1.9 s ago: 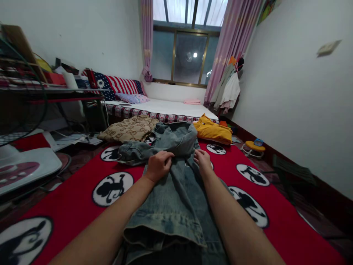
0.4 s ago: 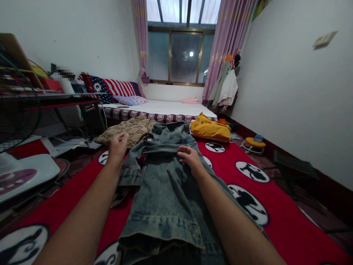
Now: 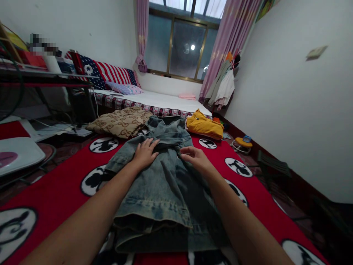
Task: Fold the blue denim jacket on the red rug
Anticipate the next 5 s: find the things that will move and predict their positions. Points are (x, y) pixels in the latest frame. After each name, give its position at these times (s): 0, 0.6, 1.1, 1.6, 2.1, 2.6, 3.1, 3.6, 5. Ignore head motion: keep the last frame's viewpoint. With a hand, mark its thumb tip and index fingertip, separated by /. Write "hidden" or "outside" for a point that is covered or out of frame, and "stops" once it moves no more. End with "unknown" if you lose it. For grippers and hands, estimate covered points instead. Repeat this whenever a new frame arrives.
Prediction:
blue denim jacket: (165, 169) (166, 169) (164, 169) (163, 159) (159, 155) (159, 164) (168, 167) (165, 160) (170, 153)
left hand: (157, 152)/(159, 140) (155, 144)/(160, 140) (161, 127)/(167, 123) (185, 173)/(186, 159) (174, 160)/(180, 160) (117, 143)/(116, 141) (169, 167)/(175, 157) (160, 132)/(160, 136) (156, 135)/(156, 136)
right hand: (181, 156)/(180, 152) (215, 190)/(209, 184) (170, 210)/(159, 194) (179, 151)/(176, 146) (169, 147)/(170, 141) (168, 148)/(174, 143) (188, 138)/(179, 141) (186, 142)/(185, 146) (180, 114)/(178, 112)

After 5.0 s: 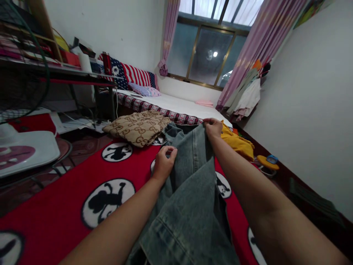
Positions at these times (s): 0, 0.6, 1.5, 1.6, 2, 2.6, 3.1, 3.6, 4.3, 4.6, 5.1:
blue denim jacket: (189, 173) (186, 194) (187, 196) (185, 198) (187, 208) (188, 208) (195, 199) (190, 213) (188, 200) (186, 191) (186, 192)
left hand: (176, 150)/(175, 151) (181, 160)/(179, 150) (178, 155)/(175, 150) (178, 158)/(175, 151) (198, 201)/(196, 204) (200, 237)/(210, 209) (197, 246)/(205, 248) (196, 236)/(202, 211) (191, 204)/(195, 192) (169, 175)/(178, 173) (142, 192)/(166, 178)
right hand: (204, 126)/(202, 123) (189, 182)/(182, 169) (213, 227)/(215, 195) (211, 222)/(210, 194) (214, 212)/(210, 193) (221, 202)/(222, 200) (223, 204)/(223, 197) (212, 221)/(210, 224) (224, 203)/(216, 197) (230, 205)/(220, 184) (218, 209)/(217, 185)

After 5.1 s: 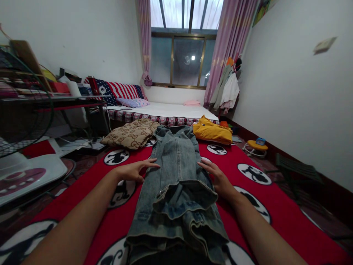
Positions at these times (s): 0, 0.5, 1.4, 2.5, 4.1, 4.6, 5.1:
blue denim jacket: (176, 174) (175, 174) (175, 142) (178, 156) (168, 146) (170, 111) (205, 164)
left hand: (142, 181)/(159, 167) (149, 181)/(157, 181) unknown
right hand: (202, 180)/(198, 163) (193, 179)/(188, 176) (192, 145)/(194, 143) (181, 147)/(182, 144) (177, 160)/(175, 149) (196, 94)/(197, 99) (234, 156)/(235, 157)

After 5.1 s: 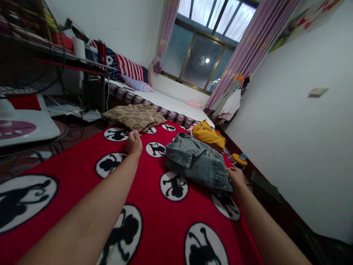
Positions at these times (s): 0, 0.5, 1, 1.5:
left hand: (135, 132)/(138, 131) (153, 137)/(155, 138) (178, 140)/(174, 139) (173, 146)/(174, 144)
right hand: (224, 161)/(225, 162) (197, 159)/(196, 155) (198, 162)/(191, 148) (192, 162)/(185, 155)

